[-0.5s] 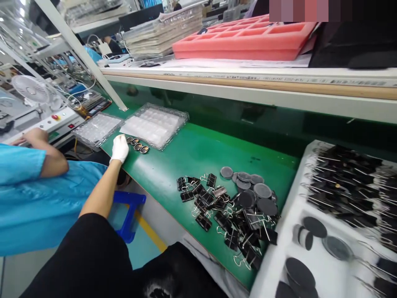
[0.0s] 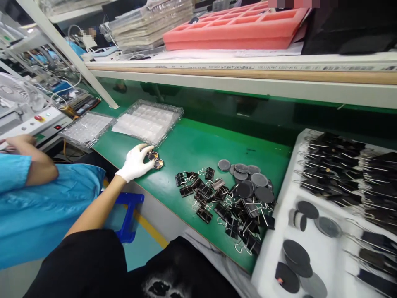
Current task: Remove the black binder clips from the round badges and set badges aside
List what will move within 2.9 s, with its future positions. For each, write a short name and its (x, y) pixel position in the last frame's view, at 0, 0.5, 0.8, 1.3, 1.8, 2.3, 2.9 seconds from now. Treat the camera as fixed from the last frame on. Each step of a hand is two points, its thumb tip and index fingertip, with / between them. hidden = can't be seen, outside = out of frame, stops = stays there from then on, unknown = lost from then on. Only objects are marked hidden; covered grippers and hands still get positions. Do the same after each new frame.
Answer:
group of shiny round badges: (151, 156) (185, 148) (202, 140) (195, 141) (188, 142) (182, 143) (182, 143)
shiny round badge: (159, 164) (193, 158) (209, 149) (217, 149) (227, 152) (230, 149) (227, 147)
black round disc: hidden (345, 270) (265, 157) (240, 156) (229, 146) stops
left hand: (171, 159)/(171, 147) (205, 155)/(202, 145) (217, 149)/(211, 139) (228, 157)/(235, 145) (231, 149)/(235, 141) (244, 154)/(246, 146) (245, 157)/(246, 141)

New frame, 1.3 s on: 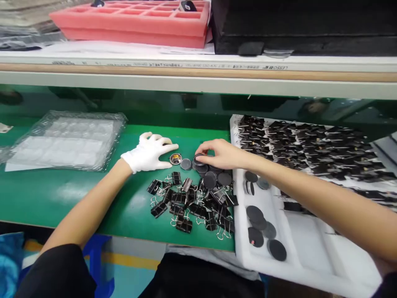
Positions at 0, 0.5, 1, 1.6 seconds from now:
group of shiny round badges: (147, 156) (139, 160) (131, 164) (131, 164)
shiny round badge: (176, 158) (187, 157) (189, 153) (186, 152)
black round disc: (200, 158) (188, 151) stops
left hand: (190, 162)/(193, 147) (191, 153)/(192, 144) (204, 154)/(203, 146) (205, 157)/(201, 141)
right hand: (214, 157)/(213, 159) (202, 149)/(201, 148) (204, 149)/(209, 147) (204, 150)/(211, 148)

